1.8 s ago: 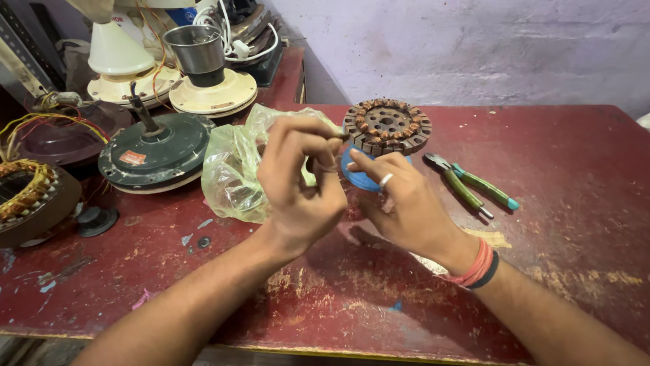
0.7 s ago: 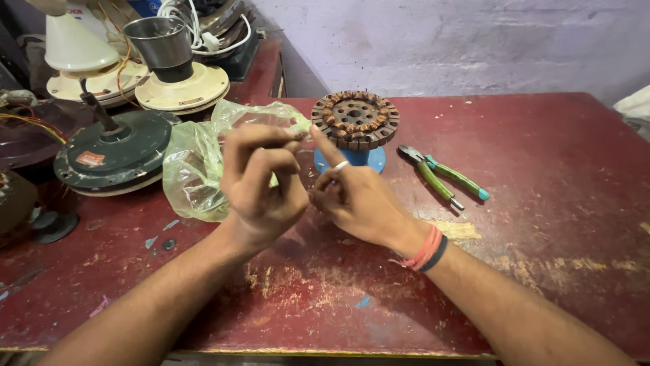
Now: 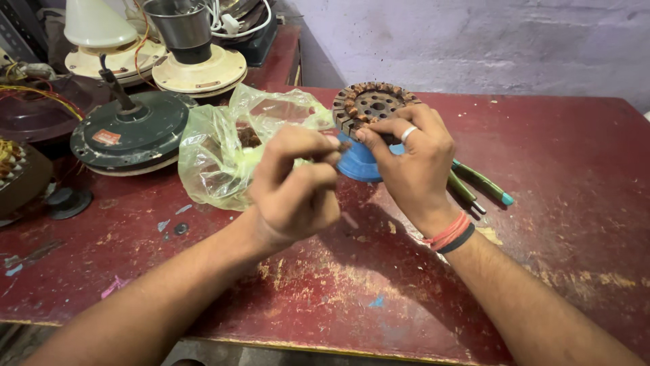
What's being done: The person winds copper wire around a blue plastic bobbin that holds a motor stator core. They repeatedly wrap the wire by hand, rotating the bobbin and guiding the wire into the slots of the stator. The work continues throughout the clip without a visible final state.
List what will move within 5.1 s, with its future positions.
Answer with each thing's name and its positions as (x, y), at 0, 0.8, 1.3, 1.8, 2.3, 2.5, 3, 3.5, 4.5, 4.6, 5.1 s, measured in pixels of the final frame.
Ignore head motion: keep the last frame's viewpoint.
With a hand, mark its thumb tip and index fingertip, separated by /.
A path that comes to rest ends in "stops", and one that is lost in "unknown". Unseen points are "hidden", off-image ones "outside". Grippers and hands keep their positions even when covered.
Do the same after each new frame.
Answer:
small copper wire bundle: (343, 147) (336, 174) (332, 150) (345, 163) (351, 181) (336, 158) (312, 164) (337, 203) (322, 157) (327, 160) (289, 138)
left hand: (329, 162)/(328, 174) (326, 176)/(313, 193) (330, 149)/(315, 150) (335, 154)/(305, 162) (346, 172)/(315, 166) (326, 153)/(298, 149) (316, 150)/(301, 155) (335, 190)/(310, 177) (312, 150)/(281, 154) (321, 154)/(293, 158) (276, 144)/(265, 150)
right hand: (362, 131)/(373, 125) (354, 151)/(367, 147) (339, 187)/(340, 168) (356, 175)/(351, 172) (380, 157)/(387, 156) (384, 147)/(392, 149) (345, 198)/(345, 193) (388, 151)/(388, 155) (324, 210)/(319, 200) (338, 194)/(336, 189) (311, 227)/(305, 193)

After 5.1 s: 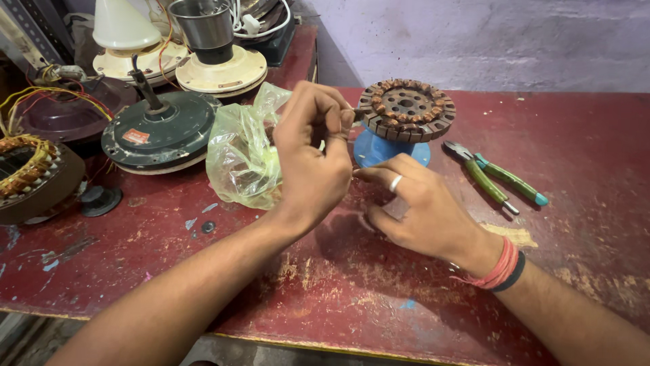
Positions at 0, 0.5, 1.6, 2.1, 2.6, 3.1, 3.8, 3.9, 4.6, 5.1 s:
small copper wire bundle: (357, 115) (367, 139) (384, 146) (392, 157) (406, 164) (377, 157) (377, 150) (377, 164) (382, 169) (383, 154)
left hand: (341, 122)/(335, 127) (356, 153)/(355, 153) (375, 139)/(353, 143) (378, 145)/(348, 153) (390, 154)/(350, 158) (365, 149)/(339, 145) (370, 151)/(340, 147) (369, 157)/(341, 152) (380, 162)/(346, 153) (374, 148)/(335, 150)
right hand: (371, 211)/(364, 176) (400, 169)/(414, 175) (398, 189)/(403, 155) (378, 173)/(392, 125) (371, 181)/(367, 153) (392, 165)/(391, 164) (377, 183)/(380, 185) (390, 163)/(392, 168) (396, 158)/(396, 163) (380, 175)/(381, 173)

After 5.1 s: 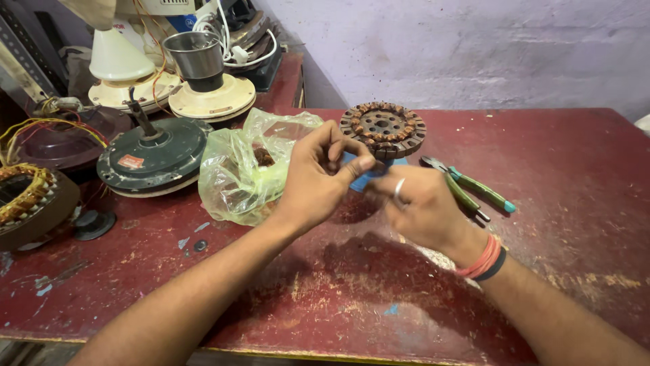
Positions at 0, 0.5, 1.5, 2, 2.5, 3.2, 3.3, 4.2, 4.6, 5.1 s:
small copper wire bundle: (379, 166) (373, 159) (375, 164) (375, 158) (377, 161) (377, 183) (367, 179) (356, 175) (322, 179) (337, 141)
left hand: (370, 161)/(334, 164) (366, 158)/(337, 159) (365, 163)/(349, 160) (366, 162)/(371, 161) (370, 162)/(373, 158) (369, 184)/(362, 186) (359, 172)/(358, 176) (344, 178)/(347, 175) (319, 190)/(312, 177) (332, 142)/(330, 139)
right hand: (377, 186)/(377, 184) (373, 180)/(378, 151) (375, 170)/(375, 148) (375, 163)/(379, 152) (373, 165)/(380, 156) (378, 179)/(379, 171) (367, 194)/(367, 180) (373, 167)/(376, 156) (340, 198)/(340, 181) (362, 200)/(371, 205)

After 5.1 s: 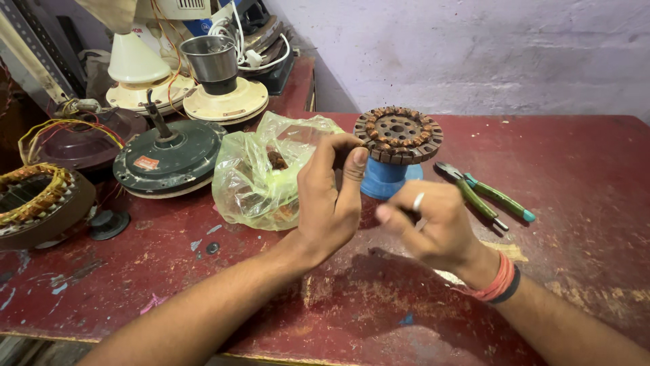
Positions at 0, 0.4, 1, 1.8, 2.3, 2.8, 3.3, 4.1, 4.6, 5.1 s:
small copper wire bundle: (366, 147) (385, 156) (408, 183) (401, 187) (404, 187) hidden hidden hidden hidden hidden
thin copper wire strand: hidden hidden hidden hidden hidden hidden hidden (406, 177) (396, 183) (389, 178)
left hand: (362, 148)/(358, 145) (384, 160)/(386, 158) (403, 185)/(403, 177) (396, 187)/(395, 181) (397, 189)/(396, 184) (309, 122)/(303, 124) (280, 155)/(264, 153) (393, 191)/(379, 193) (387, 179)/(380, 172) (387, 168)/(394, 166)
right hand: (388, 210)/(397, 215) (401, 184)/(426, 144) (410, 171)/(409, 167) (410, 175)/(410, 177) (409, 175)/(409, 175) (443, 150)/(437, 153) (414, 173)/(404, 176) (418, 169)/(414, 174) (409, 182)/(407, 186) (388, 190)/(384, 192)

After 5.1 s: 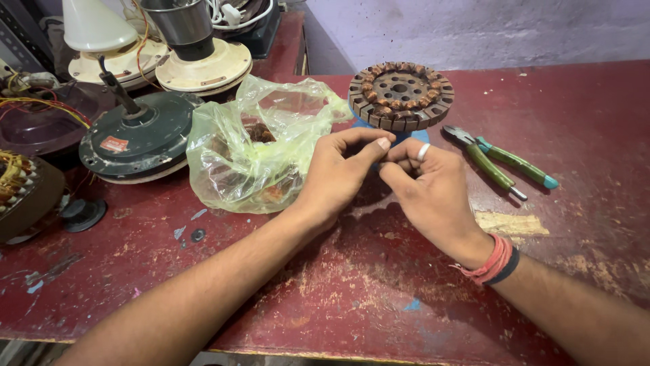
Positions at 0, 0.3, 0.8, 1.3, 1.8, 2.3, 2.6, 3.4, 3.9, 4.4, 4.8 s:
thin copper wire strand: (387, 153) (398, 145) (405, 140) (368, 160) (409, 155) (372, 163) (407, 133) (380, 122) (398, 128) (401, 167) (368, 130)
left hand: (384, 141)/(392, 138) (389, 144)/(393, 135) (394, 149)/(397, 139) (354, 152)/(359, 150) (391, 171)/(398, 171) (367, 134)/(373, 119) (388, 151)/(398, 156) (359, 114)/(370, 100) (360, 137)/(377, 117) (372, 170)/(378, 171) (352, 99)/(365, 108)
right hand: (386, 166)/(382, 168) (401, 151)/(409, 139) (415, 134)/(417, 130) (380, 170)/(383, 161) (413, 134)/(419, 137) (381, 184)/(385, 178) (419, 130)/(424, 128) (389, 147)/(393, 121) (412, 134)/(423, 143) (421, 152)/(435, 167) (375, 178)/(372, 138)

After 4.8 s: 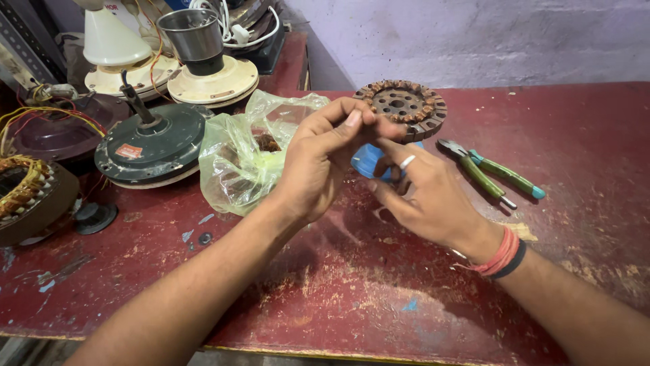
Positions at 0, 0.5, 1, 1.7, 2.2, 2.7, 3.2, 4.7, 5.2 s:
thin copper wire strand: (371, 140) (397, 137) (392, 141) (371, 150) (404, 151) (390, 156) (353, 140) (392, 164) (402, 165)
left hand: (356, 112)/(368, 120) (357, 148)/(377, 119) (376, 126)/(385, 143) (362, 144)/(363, 133) (390, 165)/(393, 156) (369, 134)/(383, 141) (333, 111)/(346, 120) (384, 160)/(384, 162) (392, 174)/(399, 165)
right hand: (377, 185)/(374, 148) (425, 143)/(423, 147) (406, 156)/(412, 163) (377, 166)/(384, 149) (418, 145)/(422, 151) (400, 164)/(404, 155) (372, 195)/(370, 167) (396, 170)/(408, 171) (413, 162)/(420, 169)

